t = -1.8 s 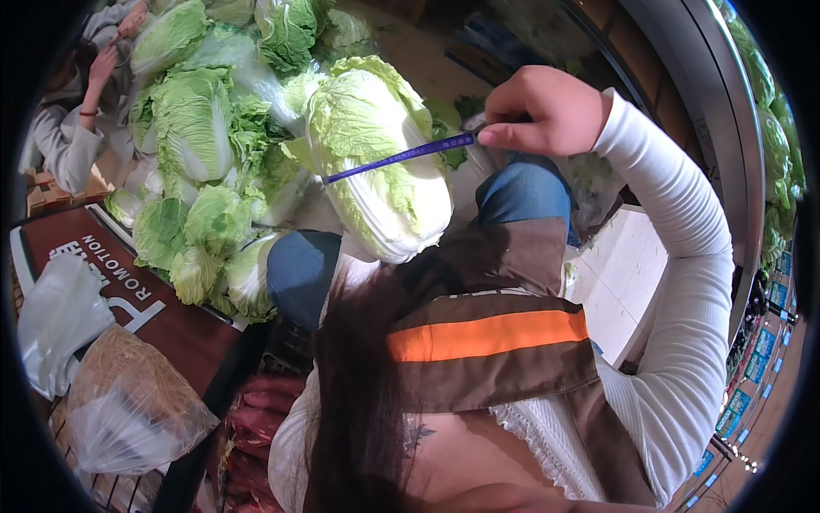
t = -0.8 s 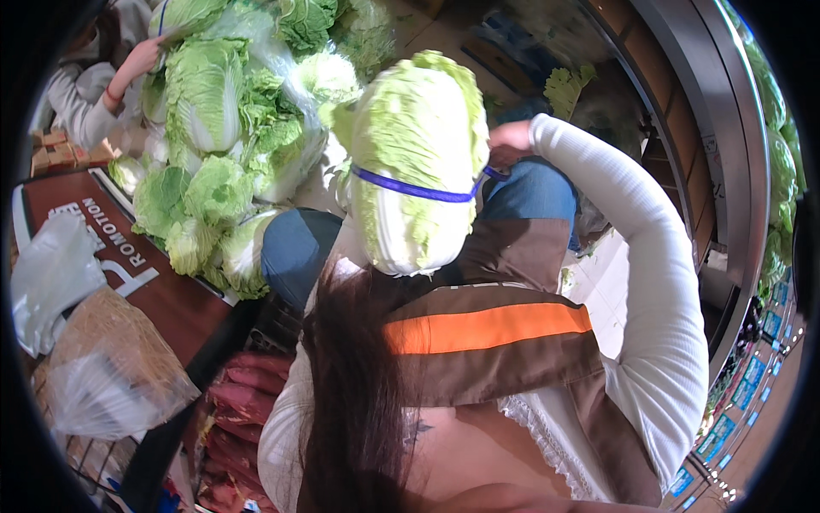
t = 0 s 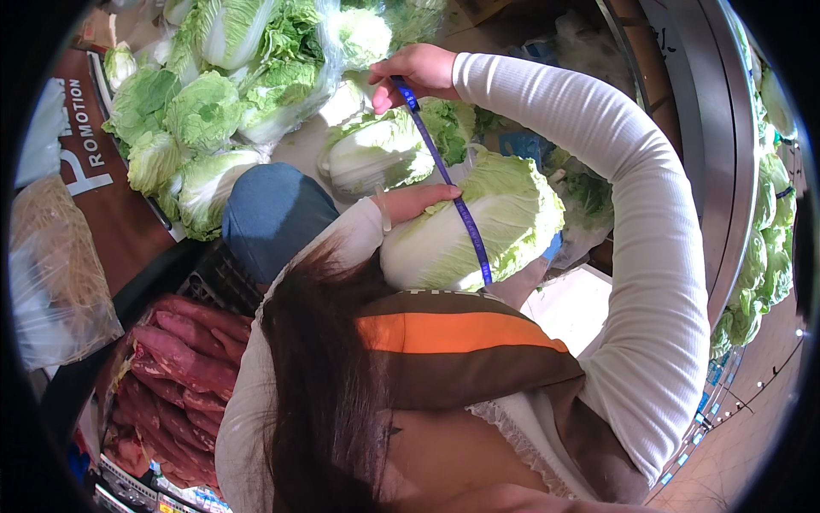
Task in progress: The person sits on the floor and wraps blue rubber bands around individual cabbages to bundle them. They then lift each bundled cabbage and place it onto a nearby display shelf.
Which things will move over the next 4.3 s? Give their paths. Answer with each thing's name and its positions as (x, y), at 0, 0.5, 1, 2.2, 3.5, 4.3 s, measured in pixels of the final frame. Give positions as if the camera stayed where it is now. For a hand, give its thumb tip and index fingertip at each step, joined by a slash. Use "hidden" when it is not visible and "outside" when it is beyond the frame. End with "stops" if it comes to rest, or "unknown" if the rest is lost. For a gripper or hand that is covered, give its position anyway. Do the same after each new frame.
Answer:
pale napa cabbage: (471, 224) (462, 222) (451, 193) (428, 148) (394, 119) (413, 111)
roll of blue tape: (404, 92) (418, 101) (494, 252) (456, 207) (516, 227) (406, 165)
left hand: (460, 191)/(471, 204) (443, 178)/(465, 190) (430, 171)/(459, 187) (379, 121)/(404, 138) (413, 133)/(387, 84) (374, 122)/(360, 96)
right hand: (374, 68)/(371, 88) (383, 59)/(355, 90) (500, 277)/(457, 277) (462, 184)/(440, 190) (516, 218)/(518, 247) (383, 165)/(402, 155)

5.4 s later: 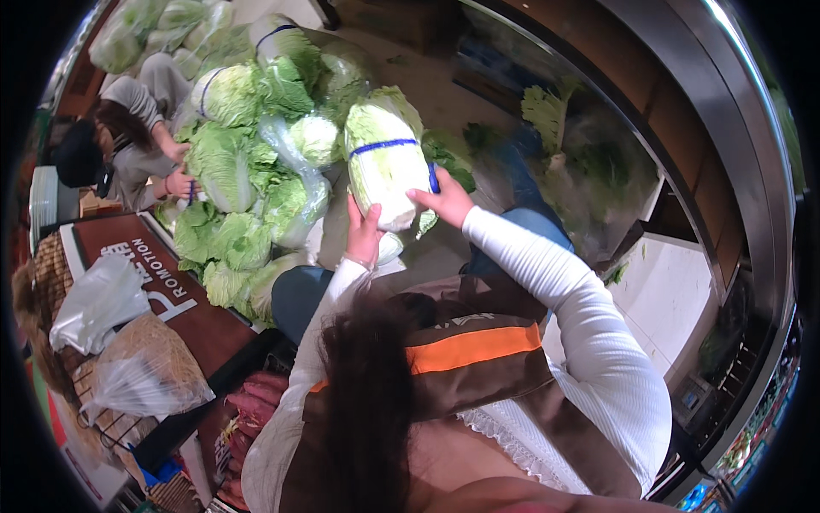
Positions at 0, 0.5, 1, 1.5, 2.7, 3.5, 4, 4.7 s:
pale napa cabbage: (387, 156) (415, 110) (428, 121) (445, 123) stops
leafy napa cabbage: (404, 213) (404, 213) (404, 213) (385, 213) (388, 187) (377, 174) (397, 203) (399, 217)
roll of blue tape: (433, 178) (462, 124) hidden hidden (440, 184) (556, 144) (441, 167) (442, 221)
loose cabbage leaf: hidden hidden hidden hidden (371, 229) (546, 85) (534, 113) (534, 113)
left hand: (374, 203)/(362, 186) (406, 141)/(393, 133) (425, 138)/(413, 136) (368, 199)/(379, 211) (377, 244)/(374, 240) (546, 121)/(532, 107) (356, 205)/(366, 207) (368, 215)/(367, 220)
right hand: (409, 195)/(431, 172) (441, 126)/(450, 120) (447, 126)/(457, 129) (446, 213)/(441, 229) (405, 210)/(440, 178) (523, 149)/(553, 114) (424, 167)/(440, 171) (421, 242)/(438, 243)

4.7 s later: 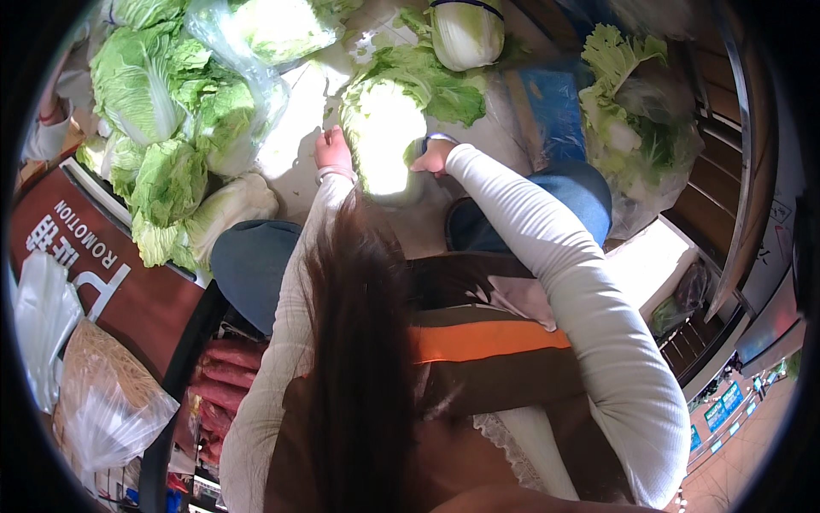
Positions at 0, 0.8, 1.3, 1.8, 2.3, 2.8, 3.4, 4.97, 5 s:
roll of blue tape: (439, 144) (434, 118) (441, 131) (461, 148) hidden hidden hidden hidden hidden
left hand: (338, 125)/(335, 130) (418, 135)/(413, 116) (333, 121)/(330, 122) (321, 157)/(317, 160) (368, 143)/(369, 144) (339, 145)/(335, 143) (381, 145)/(364, 132) (423, 175)/(367, 150) (434, 182)/(375, 154)
right hand: (410, 169)/(430, 170) (438, 153)/(421, 138) (423, 134)/(439, 145) (448, 151)/(465, 152) (448, 149)/(456, 156) (437, 145)/(438, 157) (431, 137)/(435, 144) (406, 161)/(430, 172) (403, 162)/(427, 172)

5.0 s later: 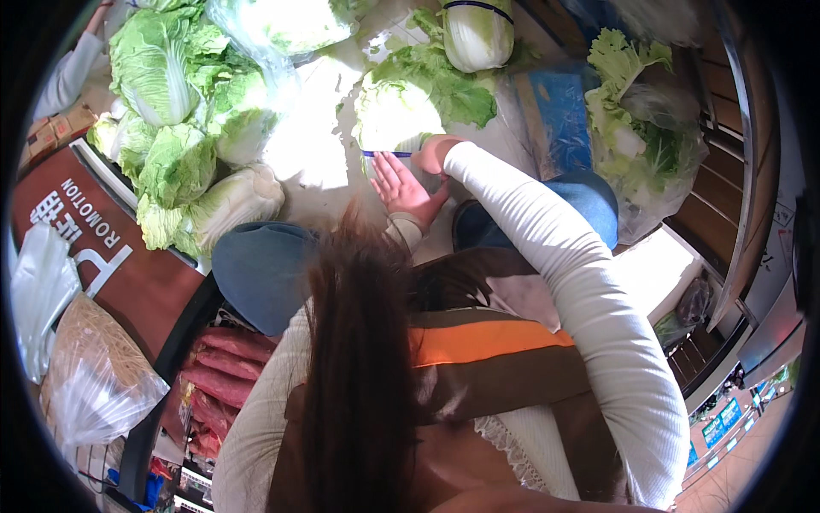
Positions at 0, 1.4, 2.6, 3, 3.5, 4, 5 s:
leafy napa cabbage: (396, 133) (394, 139) (425, 140) (407, 130) (387, 128) (373, 126) (337, 122)
roll of blue tape: hidden hidden hidden hidden (446, 147) (421, 146) (403, 138)
left hand: (440, 181)/(383, 150) (348, 133)/(375, 129) (397, 134)/(386, 129) (415, 168)/(374, 140) (390, 165)/(339, 126) (362, 158)/(317, 126) (342, 160)/(284, 127)
right hand: (410, 158)/(434, 170) (432, 142)/(432, 147) (454, 159)/(454, 176) (413, 166)/(424, 183) (428, 144)/(451, 150) (409, 138)/(420, 130) (377, 133)/(390, 138)

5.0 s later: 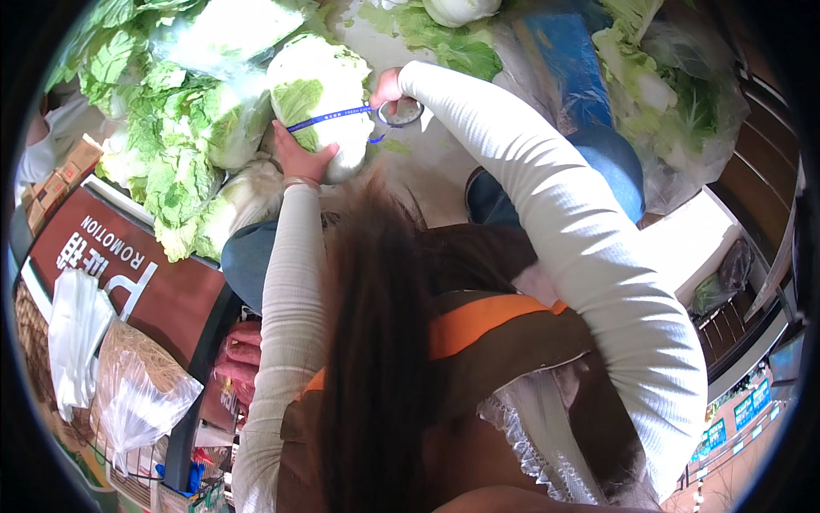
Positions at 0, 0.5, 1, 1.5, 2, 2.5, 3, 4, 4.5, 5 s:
leafy napa cabbage: (323, 106) (328, 107) (352, 105) stops
roll of blue tape: (400, 109) (393, 127) (395, 109) (389, 81) (403, 70) (401, 64) (411, 54) (357, 39) (364, 44) (372, 48)
left hand: (338, 143)/(273, 122) (347, 142)/(311, 108) (371, 156)/(352, 133) (386, 135)/(375, 122) (387, 139)/(387, 125) (446, 84)/(436, 88) (368, 95)/(367, 86) (380, 102)/(380, 99) (346, 100)/(351, 94) (394, 130)/(397, 129)
right hand: (369, 109)/(386, 110) (373, 116)/(377, 113) (366, 99)/(374, 101) (356, 74)/(362, 79) (372, 62)/(378, 65) (374, 61)/(382, 65) (377, 57)/(387, 58) (313, 32)/(326, 37) (327, 38)/(344, 38) (334, 32)/(351, 40)

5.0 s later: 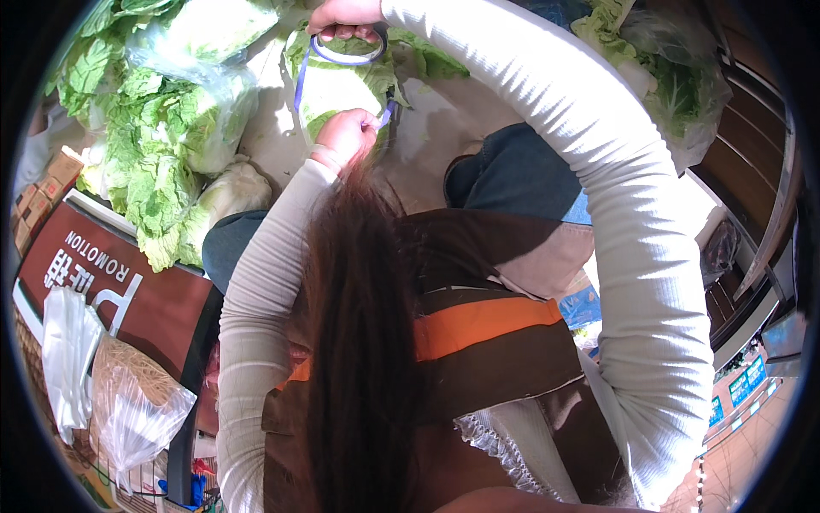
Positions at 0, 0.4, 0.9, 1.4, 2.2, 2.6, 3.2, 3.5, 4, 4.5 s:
leafy napa cabbage: (342, 92) (342, 92) (342, 92) (342, 92) (342, 92) (342, 92) (342, 92) (329, 113) (343, 97) (336, 89)
roll of blue tape: (348, 44) (350, 47) (336, 52) (333, 52) (333, 49) (336, 52) (319, 64) (310, 71) (293, 84) (332, 65)
left hand: (372, 126)/(375, 124) (372, 136)/(377, 127) (365, 110)/(360, 107) (364, 106)/(354, 107) (367, 88)/(353, 97) (362, 91)/(348, 88) (317, 105)/(301, 117) (334, 105)/(286, 116) (360, 96)/(299, 99) (363, 95)/(299, 102)
right hand: (310, 29)/(328, 36) (327, 32)/(348, 44) (293, 41)/(311, 50) (289, 41)/(308, 49) (288, 39)/(305, 47) (295, 44)/(311, 53) (292, 84)/(299, 81) (250, 101)/(263, 94) (273, 92)/(274, 82) (307, 72)/(323, 61)

